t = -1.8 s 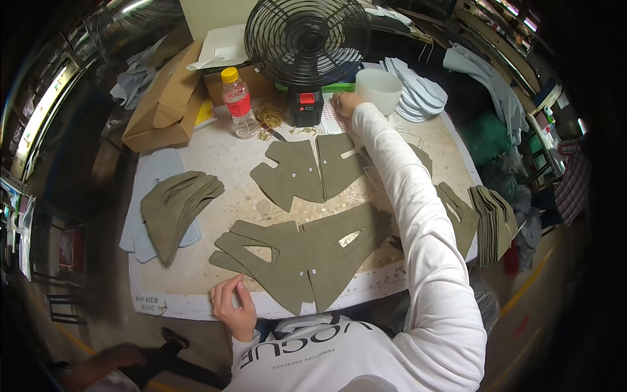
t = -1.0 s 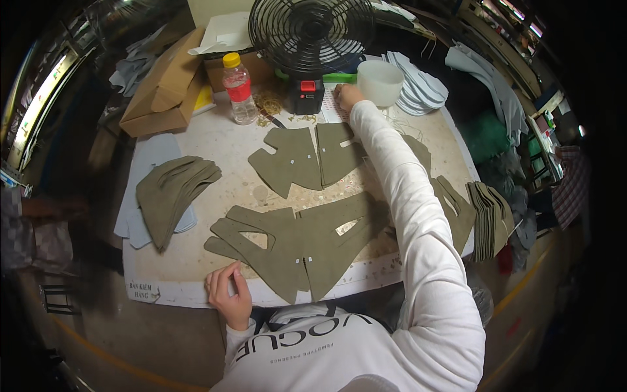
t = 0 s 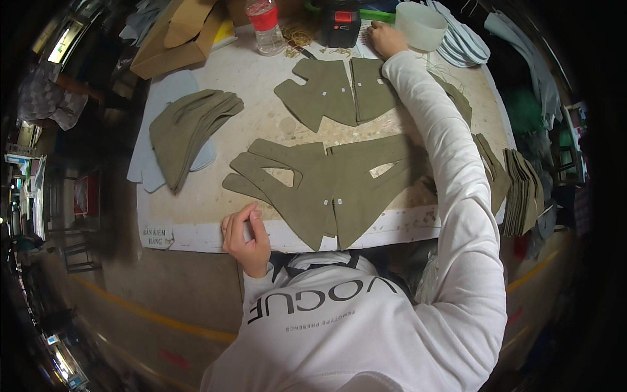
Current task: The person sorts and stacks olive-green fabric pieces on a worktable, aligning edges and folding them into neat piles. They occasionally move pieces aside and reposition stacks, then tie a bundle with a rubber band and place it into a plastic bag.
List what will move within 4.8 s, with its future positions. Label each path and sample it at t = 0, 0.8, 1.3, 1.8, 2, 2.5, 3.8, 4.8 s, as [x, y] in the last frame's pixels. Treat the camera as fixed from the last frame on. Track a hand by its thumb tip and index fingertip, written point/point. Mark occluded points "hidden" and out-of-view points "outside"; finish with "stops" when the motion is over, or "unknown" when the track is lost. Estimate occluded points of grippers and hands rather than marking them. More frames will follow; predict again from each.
small sticker: hidden hidden [368, 39] [318, 160] [312, 168] hidden hidden hidden
short notched olive fabric piece: [315, 94] [315, 94] [315, 94] [315, 94] [315, 94] [315, 94] [315, 94] [303, 192]
short notched olive fabric piece: [370, 89] [370, 89] [370, 89] [370, 89] [370, 89] [370, 89] [370, 89] [356, 181]
left hand: [252, 213]/[255, 203] [253, 213]/[255, 204] [256, 211]/[258, 203] [303, 215]/[302, 203] [304, 214]/[304, 201] [307, 217]/[304, 202] [281, 133]/[288, 119] [308, 248]/[314, 230]
right hand: [372, 33]/[372, 33] [372, 39]/[370, 38] [377, 38]/[368, 40] [319, 160]/[317, 156] [318, 168]/[316, 165] [312, 166]/[318, 146] [394, 111]/[399, 109] [347, 241]/[343, 220]

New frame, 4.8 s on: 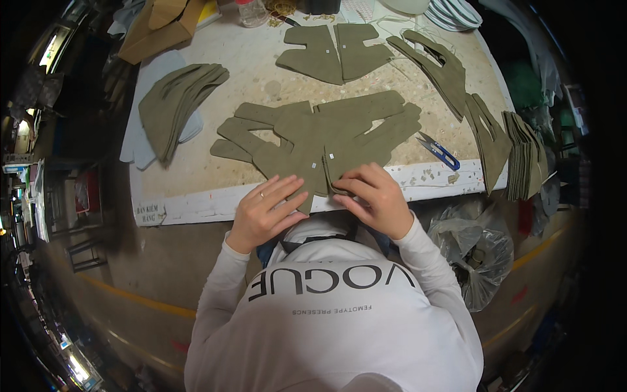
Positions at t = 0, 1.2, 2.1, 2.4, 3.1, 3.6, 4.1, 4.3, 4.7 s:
long-pronged olive fabric piece: [263, 116] [278, 162] hidden hidden hidden hidden hidden hidden hidden
long-pronged olive fabric piece: [372, 110] [349, 131] [352, 150] [429, 154] [487, 145] [491, 140] stops
long-pronged olive fabric piece: hidden hidden hidden [357, 146] [357, 146] [357, 146] [351, 139] [352, 135] [357, 131]
left hand: [300, 213]/[305, 192] [230, 161]/[231, 151] [224, 156]/[225, 148] [223, 158]/[224, 149] [225, 156]/[228, 149] [286, 184]/[286, 176] [315, 195]/[311, 181] [315, 187]/[313, 171] [296, 175]/[288, 157]
right hand: [341, 202]/[335, 179] [359, 176]/[352, 141] [350, 170]/[351, 118] [453, 152]/[434, 118] [501, 164]/[507, 152] [432, 157]/[432, 140] [357, 196]/[351, 180] [356, 193]/[348, 177] [380, 169]/[374, 155]

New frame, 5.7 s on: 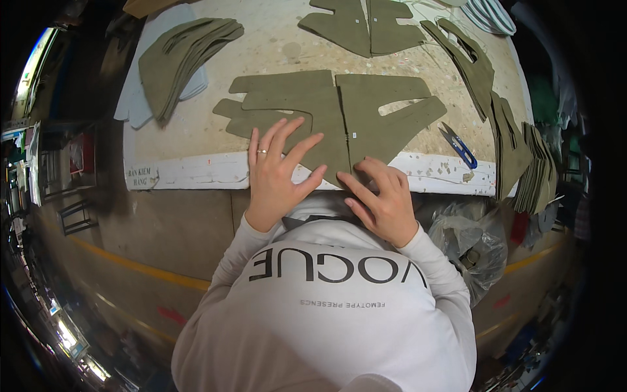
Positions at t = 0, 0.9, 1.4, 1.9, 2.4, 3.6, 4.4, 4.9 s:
long-pronged olive fabric piece: [313, 103] [316, 107] [319, 108] [320, 107] [321, 107] [321, 118] stops
short notched olive fabric piece: [341, 24] [341, 24] [341, 24] [341, 24] [341, 24] [341, 24] [340, 21] [288, 14]
left hand: [319, 169]/[318, 138] [325, 177]/[319, 137] [329, 170]/[327, 158] [329, 170]/[324, 160] [324, 165]/[321, 153] [301, 156]/[298, 144] [322, 24]/[307, 13] [268, 6]/outside
right hand: [348, 200]/[342, 176] [349, 203]/[342, 174] [343, 193]/[345, 183] [343, 193]/[344, 184] [342, 193]/[340, 178] [402, 163]/[398, 152] [410, 32]/[415, 25] [412, 32]/[414, 31]

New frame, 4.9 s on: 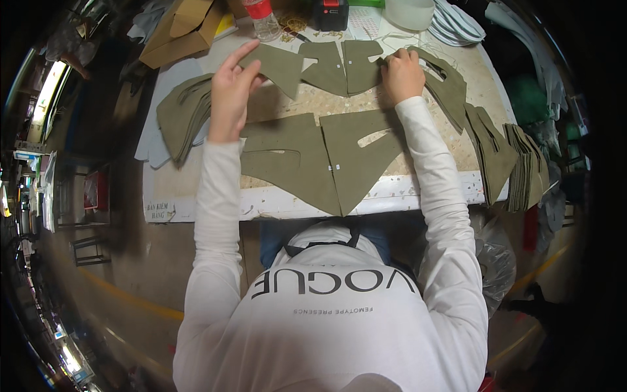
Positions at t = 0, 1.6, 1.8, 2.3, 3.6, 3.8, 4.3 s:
long-pronged olive fabric piece: [308, 157] [308, 157] [308, 157] [308, 157] [434, 159] [397, 153] [313, 161]
long-pronged olive fabric piece: [353, 157] [353, 157] [353, 157] [377, 146] [277, 177] [278, 176] [271, 180]
short notched olive fabric piece: [276, 69] [307, 167] [307, 162] [297, 156] [442, 174] [409, 167] [337, 164]
short notched olive fabric piece: [363, 66] [350, 163] [348, 161] [354, 155] [267, 182] [268, 182] [264, 184]
left hand: [258, 64]/[251, 39] [299, 202]/[296, 187] [290, 192]/[291, 183] [340, 161]/[334, 128] [246, 179]/[243, 158] [246, 178]/[244, 161] [241, 175]/[245, 163]
right hand: [386, 66]/[388, 64] [369, 190]/[370, 159] [366, 198]/[367, 167] [365, 206]/[361, 190] [457, 179]/[444, 138] [433, 172]/[412, 129] [359, 165]/[351, 140]

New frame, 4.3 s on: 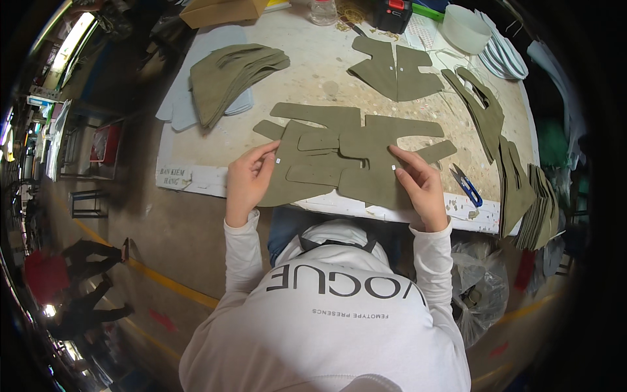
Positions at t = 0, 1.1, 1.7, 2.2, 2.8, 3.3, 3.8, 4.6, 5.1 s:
long-pronged olive fabric piece: [348, 157] [346, 157] [457, 142] [515, 188] stops
long-pronged olive fabric piece: [299, 167] [299, 164] [310, 167] [319, 153] [260, 78] [225, 72] [236, 73] stops
short notched olive fabric piece: [370, 165] [368, 163] [457, 153] [517, 188] [517, 188] [517, 188] [517, 188] hidden hidden
short notched olive fabric piece: [292, 169] [291, 165] [300, 170] [308, 151] [249, 88] [215, 80] [225, 80] hidden hidden
long-pronged olive fabric piece: [318, 116] [318, 116] [318, 116] [318, 116] [318, 116] [318, 116] [340, 140] [303, 136] [303, 136]
long-pronged olive fabric piece: [407, 132] [407, 132] [407, 132] [407, 132] [407, 132] [407, 132] [388, 145] [418, 139] [418, 139]
short notched olive fabric piece: [375, 67] [375, 67] [375, 67] [375, 67] [375, 67] [375, 67] [375, 67] [375, 55] [324, 49]
left hand: [270, 155]/[276, 143] [271, 159]/[274, 142] [274, 166]/[284, 151] [277, 162]/[278, 145] [236, 101]/[240, 62] [209, 93]/[199, 73] [336, 186]/[342, 160] [379, 85]/[383, 73] [299, 47]/[302, 34]
right hand: [395, 171]/[392, 145] [390, 175]/[406, 144] [463, 154]/[461, 112] [286, 175]/[281, 141] [404, 135]/[403, 116] [408, 151]/[406, 136] [372, 198]/[371, 167] [419, 80]/[430, 78] [437, 65]/[433, 51]

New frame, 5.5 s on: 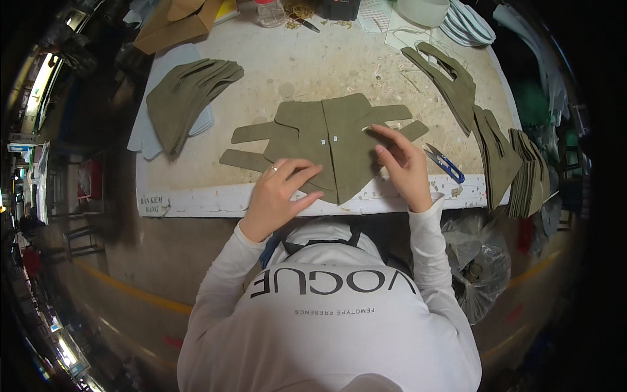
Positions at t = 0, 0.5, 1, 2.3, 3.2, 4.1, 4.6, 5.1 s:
long-pronged olive fabric piece: [263, 145] [263, 145] [263, 145] [263, 145] [289, 160] [367, 146] [447, 139] [344, 145]
long-pronged olive fabric piece: [387, 122] [387, 122] [387, 122] [289, 143] [162, 159] [310, 153] [298, 154] [292, 155]
short notched olive fabric piece: [306, 140] [306, 146] [308, 142] hidden [309, 146] [375, 145] [452, 139] [366, 141]
short notched olive fabric piece: [351, 143] [351, 147] [349, 148] [282, 138] [154, 164] [301, 152] [287, 156] [284, 159]
left hand: [316, 192]/[318, 170] [313, 189]/[313, 178] [315, 168]/[312, 161] [273, 153]/[265, 104] [141, 175]/[121, 143] [284, 168]/[287, 129] [270, 164]/[263, 149] [263, 157]/[262, 156]
right hand: [374, 149]/[371, 128] [366, 178]/[371, 145] [366, 179]/[369, 150] [352, 165]/[356, 154] [326, 157]/[331, 120] [395, 149]/[390, 123] [476, 138]/[463, 99] [391, 141]/[383, 112]

